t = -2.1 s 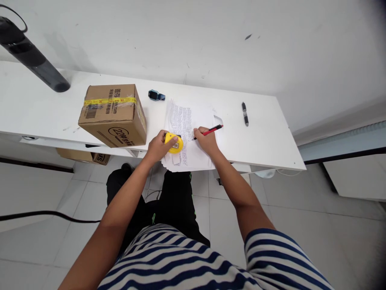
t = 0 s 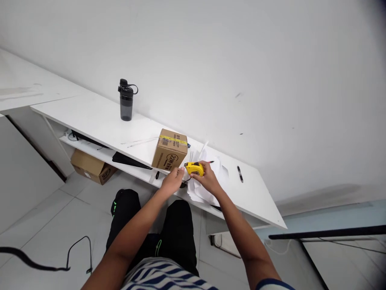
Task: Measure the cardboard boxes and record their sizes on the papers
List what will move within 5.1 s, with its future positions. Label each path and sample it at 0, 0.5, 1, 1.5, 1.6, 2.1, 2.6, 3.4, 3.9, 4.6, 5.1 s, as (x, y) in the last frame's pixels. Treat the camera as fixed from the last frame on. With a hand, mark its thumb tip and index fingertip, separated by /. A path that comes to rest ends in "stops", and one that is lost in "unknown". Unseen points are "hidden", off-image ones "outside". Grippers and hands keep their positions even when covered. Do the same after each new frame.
cardboard box with yellow tape: (171, 150) (171, 150) (171, 150) (171, 150) (171, 150) (171, 150) (172, 149) (176, 154) (179, 157) (178, 154) (177, 153)
yellow tape measure: (195, 169) (195, 164) (194, 160) (194, 161) (193, 159) (194, 147) (198, 140) (185, 128) (173, 130) (198, 155) (199, 149)
left hand: (184, 168)/(183, 173) (188, 157)/(183, 168) (195, 160)/(184, 167) (196, 166)/(185, 172) (189, 153)/(181, 164) (186, 142)/(179, 154) (167, 135)/(160, 141) (173, 147)/(158, 136) (174, 148)/(166, 136) (174, 149)/(175, 141) (174, 149)/(173, 141)
right hand: (192, 175)/(198, 164) (193, 171)/(195, 158) (190, 167)/(192, 154) (202, 176)/(199, 152) (200, 171)/(201, 152) (194, 154)/(199, 139) (198, 141)/(200, 137) (182, 125)/(190, 124) (171, 129)/(175, 123) (194, 157)/(199, 148) (198, 149)/(204, 141)

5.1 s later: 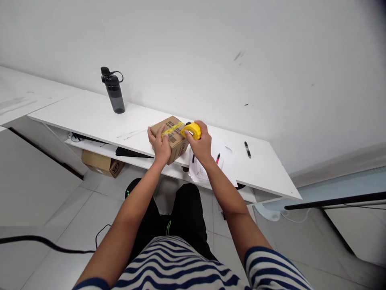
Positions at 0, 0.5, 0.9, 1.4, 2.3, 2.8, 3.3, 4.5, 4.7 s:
yellow tape measure: (192, 130) (171, 122) (159, 123) (181, 127) (177, 123) (178, 121) (202, 156) (198, 154) (199, 154)
red pen: (218, 160) (218, 160) (218, 160) (218, 160) (218, 160) (218, 160) (219, 161) (224, 153) (224, 153)
left hand: (165, 135)/(164, 127) (150, 141)/(148, 135) (161, 139)/(153, 133) (159, 139)/(155, 129) (160, 134)/(156, 126) (165, 131)/(150, 119) (208, 153)/(203, 150) (201, 150)/(196, 148) (202, 150)/(196, 148)
right hand: (187, 131)/(195, 121) (167, 127)/(172, 119) (157, 129)/(158, 121) (178, 135)/(181, 126) (175, 131)/(176, 122) (171, 128)/(177, 118) (220, 154)/(216, 151) (212, 150)/(216, 157) (213, 150)/(215, 157)

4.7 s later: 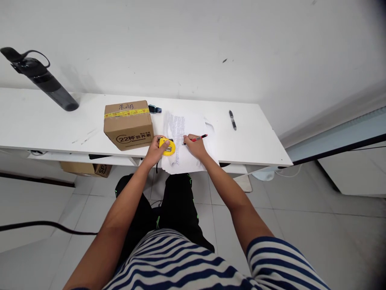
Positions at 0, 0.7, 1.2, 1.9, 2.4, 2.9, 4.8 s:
cardboard box with yellow tape: (128, 125) (128, 125) (128, 125) (128, 125) (128, 125) (137, 137) hidden
yellow tape measure: (168, 146) (167, 147) (167, 147) (165, 150) (128, 150) (100, 122) (107, 105)
red pen: (197, 139) (197, 138) (197, 138) (189, 142) (177, 144) (158, 147) (158, 147)
left hand: (169, 141)/(165, 139) (169, 142)/(165, 140) (169, 142)/(165, 140) (168, 146)/(164, 144) (101, 168)/(114, 140) (107, 133)/(98, 127) unknown
right hand: (184, 137)/(189, 144) (184, 138)/(188, 145) (185, 138)/(189, 145) (186, 139)/(186, 137) (131, 168)/(138, 137) (98, 129)/(104, 117) (105, 111)/(112, 103)

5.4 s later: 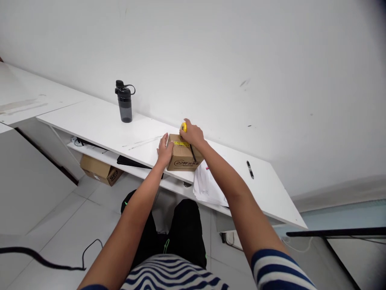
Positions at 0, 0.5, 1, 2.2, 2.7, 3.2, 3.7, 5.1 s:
cardboard box with yellow tape: (183, 153) (182, 154) (178, 154) hidden (156, 154) (156, 154) (158, 153) (159, 151)
yellow tape measure: (185, 126) (180, 127) (188, 152) (175, 134) (151, 130) (154, 133) (155, 128) (185, 146)
right hand: (181, 131)/(187, 121) (178, 130)/(179, 124) (185, 154)/(187, 143) (173, 139)/(177, 129) (148, 135)/(150, 123) (155, 137)/(155, 127) (156, 133)/(155, 120) (183, 151)/(184, 135)

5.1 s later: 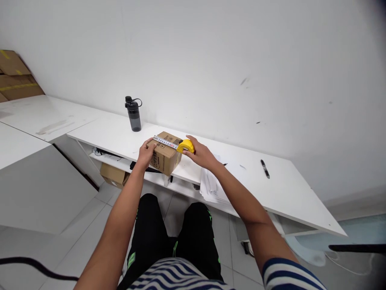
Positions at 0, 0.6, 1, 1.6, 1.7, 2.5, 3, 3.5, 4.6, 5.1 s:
cardboard box with yellow tape: (165, 153) (167, 156) (169, 146) stops
yellow tape measure: (186, 147) (160, 130) (197, 174) (208, 173) (208, 172) (208, 173) (207, 172) (208, 173) (208, 172) (210, 178)
red pen: (224, 165) (224, 165) (224, 165) (226, 152) (241, 158) (236, 173) (238, 173) (238, 173) (239, 172) (220, 167)
left hand: (155, 144)/(153, 138) (157, 143)/(151, 138) (197, 172)/(195, 168) (216, 174)/(210, 173) (214, 172)/(209, 171) (213, 176)/(209, 173) (213, 175)/(208, 173) (213, 176)/(208, 174) (213, 176)/(209, 173) (217, 181)/(214, 172)
right hand: (184, 151)/(185, 136) (160, 137)/(162, 122) (207, 178)/(202, 164) (231, 162)/(229, 161) (234, 160)/(230, 162) (223, 170)/(227, 177) (224, 169)/(229, 177) (225, 170)/(230, 177) (226, 169)/(232, 177) (226, 169)/(224, 161)

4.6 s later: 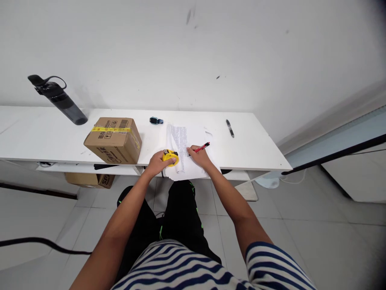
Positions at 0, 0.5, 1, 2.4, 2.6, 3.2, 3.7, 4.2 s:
cardboard box with yellow tape: (113, 140) (113, 140) (113, 140) (119, 148) (118, 147) (122, 152) (116, 139) (116, 139)
yellow tape measure: (171, 157) (165, 170) (99, 139) (140, 133) (138, 131) (82, 131) (134, 181) (165, 168)
red pen: (201, 148) (181, 148) (180, 156) (180, 156) (180, 156) (180, 156) (180, 156) (187, 149)
left hand: (175, 160)/(173, 157) (170, 173)/(169, 161) unknown
right hand: (188, 149)/(195, 155) (188, 148)/(186, 140) (89, 152)/(105, 135) (139, 139)/(145, 130) (136, 138)/(143, 129) (80, 139)/(88, 126) (130, 195)/(142, 167) (192, 149)/(195, 136)

